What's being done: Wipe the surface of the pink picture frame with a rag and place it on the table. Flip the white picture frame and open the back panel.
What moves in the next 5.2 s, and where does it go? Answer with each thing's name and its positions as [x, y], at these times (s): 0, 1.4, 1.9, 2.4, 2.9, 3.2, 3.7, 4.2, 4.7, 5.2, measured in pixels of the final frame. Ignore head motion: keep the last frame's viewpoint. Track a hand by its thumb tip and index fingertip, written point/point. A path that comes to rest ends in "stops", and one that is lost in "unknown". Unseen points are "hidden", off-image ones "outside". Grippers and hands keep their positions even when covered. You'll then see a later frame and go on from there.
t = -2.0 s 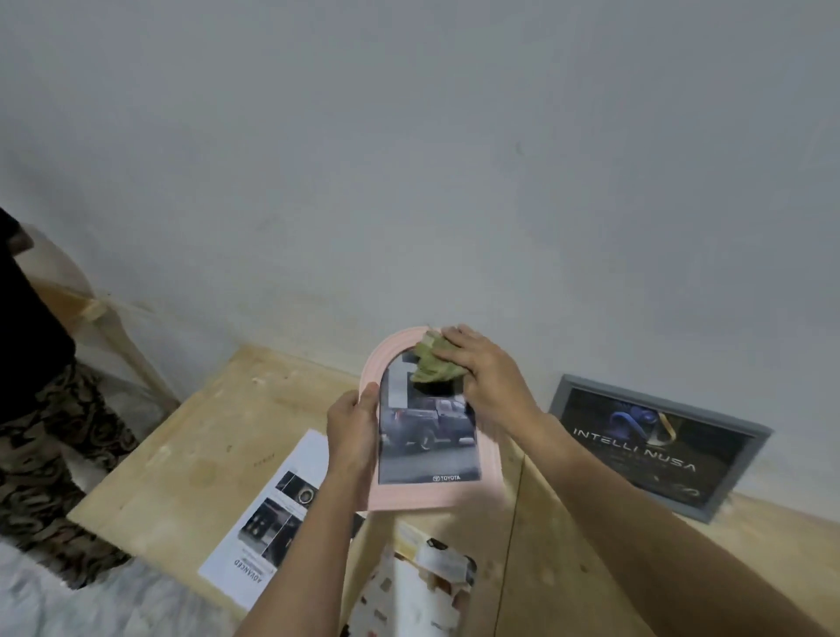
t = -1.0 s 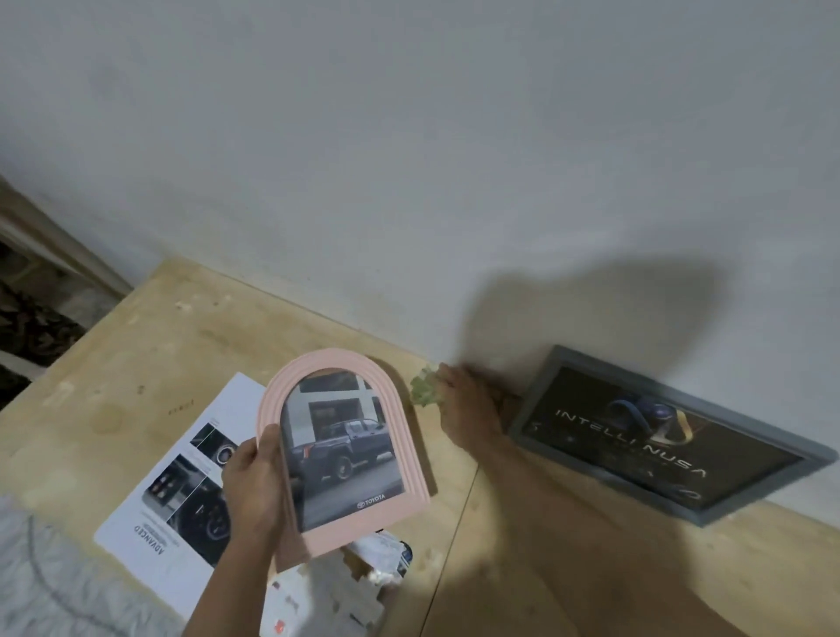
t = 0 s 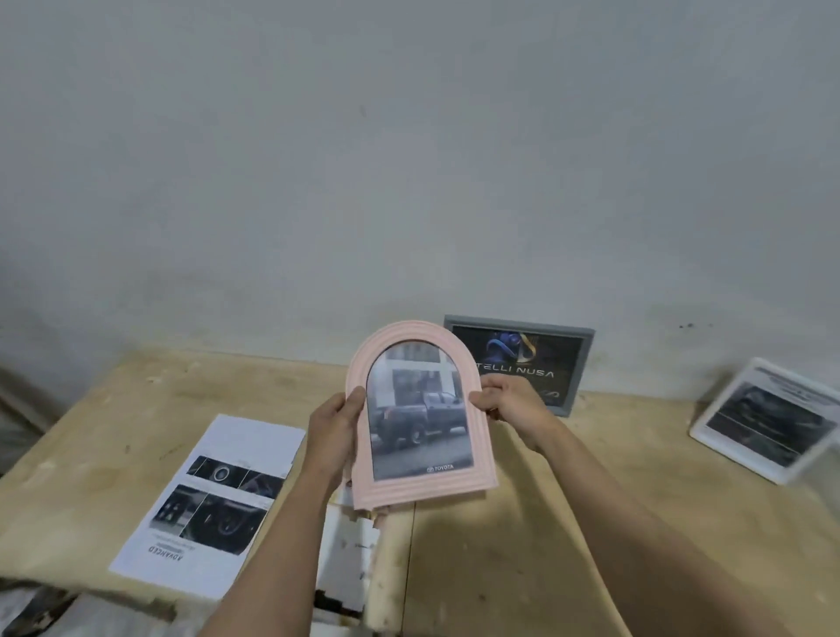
pink arched picture frame: [419, 414] [645, 382] [647, 379] [656, 372] [649, 374] stops
white picture frame: [770, 420] [770, 420] [770, 420] [770, 420] [759, 423] [745, 427] [729, 422] [572, 467] [508, 508] [512, 570]
brown back panel with stand: hidden hidden hidden hidden hidden hidden hidden [599, 465] [524, 507] [524, 564]
dark car photo print: [770, 420] [770, 420] [770, 420] [770, 420] [759, 422] [746, 427] hidden hidden hidden hidden
left hand: [362, 390]/[361, 418] [616, 374]/[612, 370] [620, 369]/[613, 364] [632, 368]/[620, 358] [738, 377]/[738, 376] [757, 378]/[734, 362] [733, 380]/[743, 396] [537, 437]/[548, 442] [459, 482]/[469, 478] [476, 536]/[478, 544]
right hand: [472, 405]/[465, 398] [696, 379]/[690, 384] [695, 377]/[692, 378] [704, 386]/[703, 378] outside [834, 423]/[835, 416] [815, 437]/[816, 427] [678, 460]/[653, 482] [595, 493]/[575, 514] [575, 572]/[574, 571]

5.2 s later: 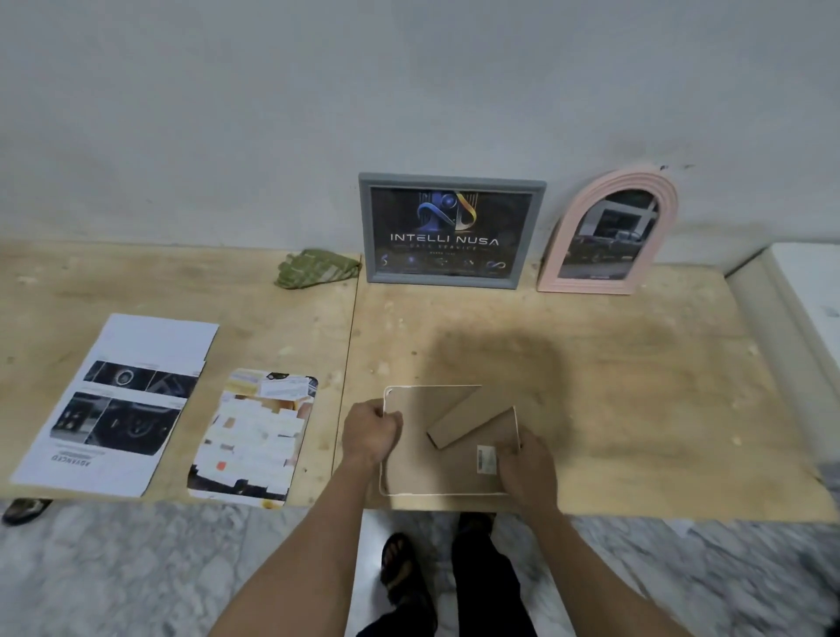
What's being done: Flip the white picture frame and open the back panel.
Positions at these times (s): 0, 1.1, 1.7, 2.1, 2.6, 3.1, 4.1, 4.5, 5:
brown back panel with stand: [449, 440] [446, 441] [446, 441] [445, 444] [444, 444] [442, 439] [433, 437] [423, 435] [407, 429]
left hand: [398, 420]/[401, 426] [398, 390]/[386, 387] [407, 392]/[397, 399] [396, 392]/[386, 402] [389, 399]/[388, 408] [387, 419]/[398, 414] [370, 429]/[373, 437] [360, 429]/[358, 426] [340, 421]/[344, 422]
right hand: [501, 443]/[501, 441] [465, 492]/[510, 427] [465, 494]/[509, 428] [464, 494]/[507, 429] [465, 498]/[508, 428] [468, 488]/[505, 428] [462, 490]/[512, 419] [465, 479]/[501, 417] [479, 486]/[485, 434]

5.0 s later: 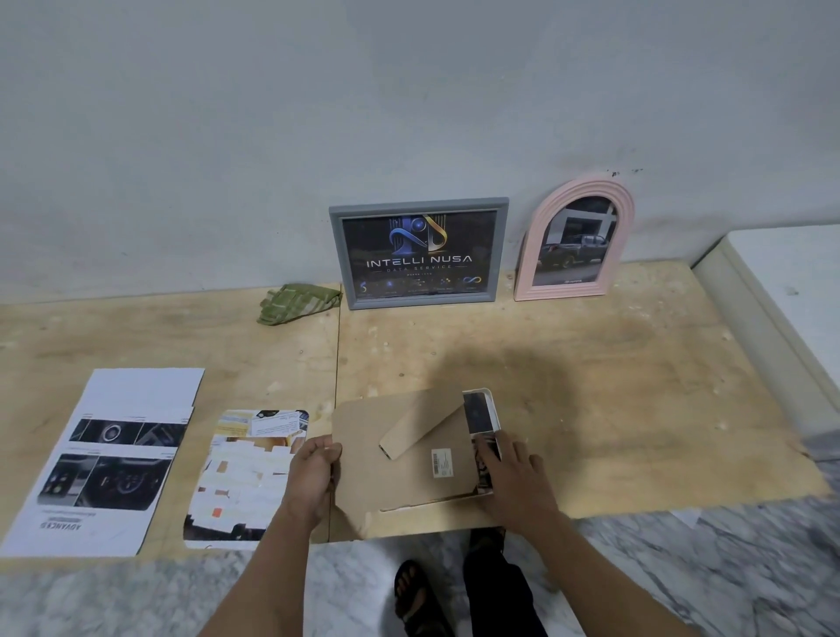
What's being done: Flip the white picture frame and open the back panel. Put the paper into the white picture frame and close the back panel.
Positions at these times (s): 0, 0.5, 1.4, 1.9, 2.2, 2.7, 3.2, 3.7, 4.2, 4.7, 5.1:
brown back panel with stand: [403, 452] [494, 426] [620, 437] [627, 438] stops
dark car photo print: hidden [425, 462] [425, 462] [437, 450] [437, 451] [438, 449] [437, 448] [446, 449] [444, 458] [443, 467] [433, 449]
left hand: [335, 451]/[339, 452] [425, 422]/[426, 421] [533, 428]/[549, 425] [396, 446]/[381, 444] [387, 445]/[380, 438] [403, 438]/[396, 453] [424, 450]/[384, 438] [439, 439]/[418, 442] [439, 441]/[406, 438] [395, 453]/[399, 447] [376, 454]/[387, 450]
right hand: [479, 500]/[480, 447] [565, 423]/[558, 423] [688, 429]/[674, 420] [495, 428]/[500, 429] [490, 435]/[499, 429] [465, 438]/[480, 446] [464, 440]/[493, 425] [467, 445]/[484, 434] [460, 444]/[484, 427] [477, 433]/[493, 415] [485, 430]/[485, 424]

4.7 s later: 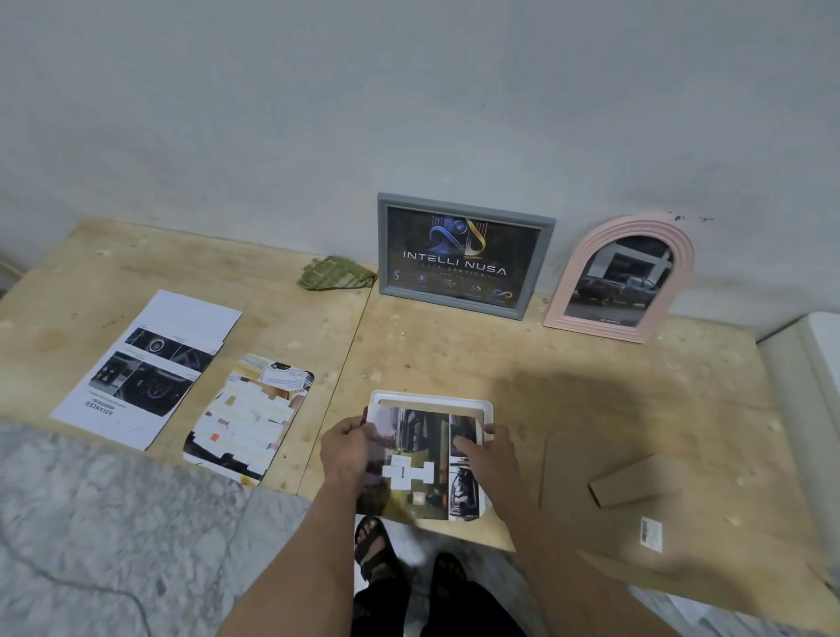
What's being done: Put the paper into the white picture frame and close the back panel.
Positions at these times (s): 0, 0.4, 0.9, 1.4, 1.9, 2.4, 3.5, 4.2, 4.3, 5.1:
dark car photo print: [417, 464] [413, 444] [320, 377] [157, 364] stops
photo print with white-patched back: [249, 418] [249, 418] [249, 418] [249, 418] [249, 418] [250, 423] [429, 452] [430, 442] stops
left hand: [373, 435]/[378, 430] [355, 430]/[367, 430] [266, 406]/[266, 405] [114, 408]/[110, 408] [112, 426]/[120, 434] [214, 467]/[214, 473] [359, 451]/[361, 441] [403, 439]/[399, 409] [404, 440]/[400, 406] [452, 429]/[453, 404]
right hand: [454, 440]/[479, 430] [464, 440]/[468, 436] [374, 364]/[373, 371] [194, 313]/[188, 312] [232, 326]/[235, 323] [276, 381]/[283, 377] [483, 472]/[481, 470] [450, 457]/[456, 421] [450, 457]/[459, 420] [497, 462]/[520, 431]

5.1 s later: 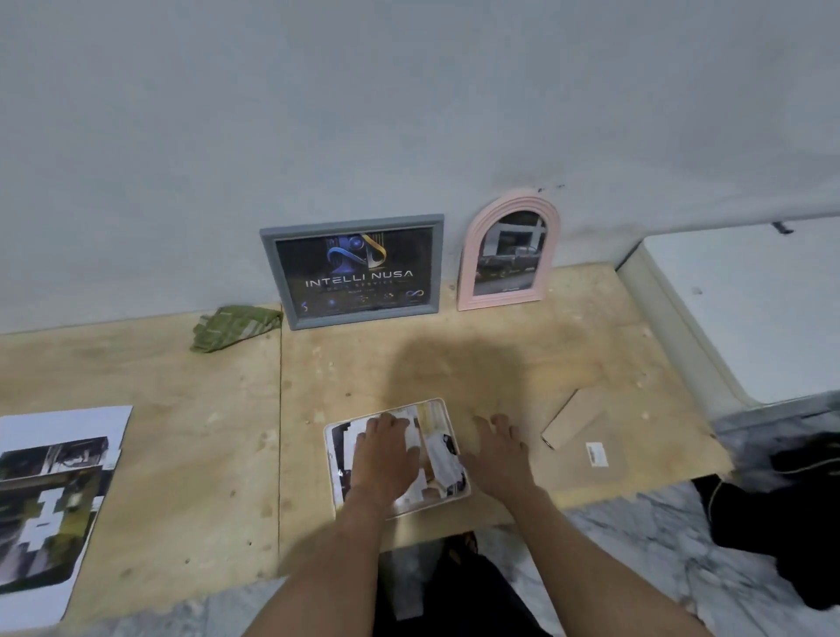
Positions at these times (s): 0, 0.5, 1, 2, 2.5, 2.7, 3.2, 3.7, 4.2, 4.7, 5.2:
white picture frame: [396, 461] [396, 461] [396, 461] [396, 461] [393, 432] [394, 419] [410, 411] [415, 422] [389, 416] [388, 399] [346, 360]
brown back panel with stand: [558, 440] [575, 434] [531, 419] [401, 470] [388, 437] [389, 425] [405, 420] [411, 434] [384, 429] [382, 411] [329, 401]
photo print with white-patched back: [396, 461] [406, 460] [406, 460] hidden hidden hidden hidden hidden hidden hidden [340, 371]
left hand: [415, 440]/[406, 415] [521, 433]/[512, 445] [466, 432]/[477, 436] [342, 478]/[340, 477] [329, 446]/[330, 462] [337, 454]/[334, 441] [349, 437]/[353, 421] [348, 401]/[354, 404] [338, 375]/[342, 374] [328, 439]/[327, 410] [317, 366]/[319, 374]
right hand: [464, 452]/[474, 416] [623, 450]/[633, 439] [583, 439]/[584, 435] [449, 451]/[450, 457] [435, 433]/[433, 435] [434, 440]/[435, 429] [460, 384]/[452, 392] [458, 382]/[449, 365] [432, 423]/[436, 381] [436, 421]/[434, 377] [392, 408]/[362, 387]

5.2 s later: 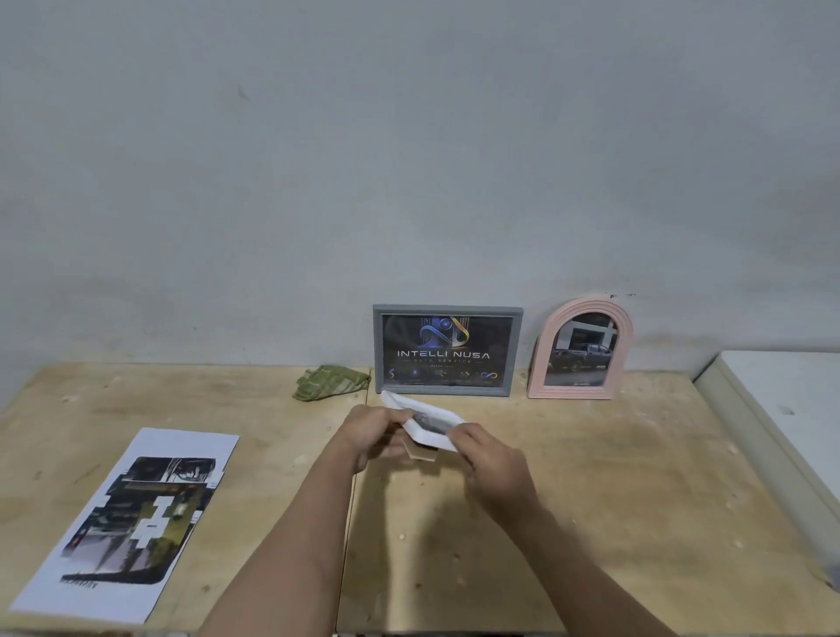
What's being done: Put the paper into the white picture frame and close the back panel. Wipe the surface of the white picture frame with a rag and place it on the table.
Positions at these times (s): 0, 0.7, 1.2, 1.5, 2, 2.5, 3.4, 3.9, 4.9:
green rag: [328, 382] [328, 382] [328, 382] [316, 377] [273, 321] [281, 483] [259, 350] [187, 502] [179, 486]
white picture frame: [428, 422] [395, 421] [301, 427] [257, 428] [254, 419] [242, 429] [272, 425] [217, 397] [223, 395]
photo print with white-patched back: [430, 423] [394, 421] [300, 425] [256, 424] [251, 417] [237, 429] [264, 428] [210, 398] [216, 394]
left hand: [411, 416]/[410, 425] [347, 438]/[357, 440] [260, 434]/[270, 442] [218, 435]/[224, 440] [210, 422]/[216, 418] [189, 425]/[188, 418] [197, 405]/[216, 395] [137, 396]/[152, 377] [153, 378]/[158, 357]
right hand: [471, 466]/[447, 441] [435, 422]/[431, 428] [350, 391]/[351, 396] [316, 394]/[321, 370] [302, 328]/[277, 305] [307, 464]/[268, 470] [283, 357]/[249, 328] [219, 485]/[174, 503] [189, 484]/[149, 489]

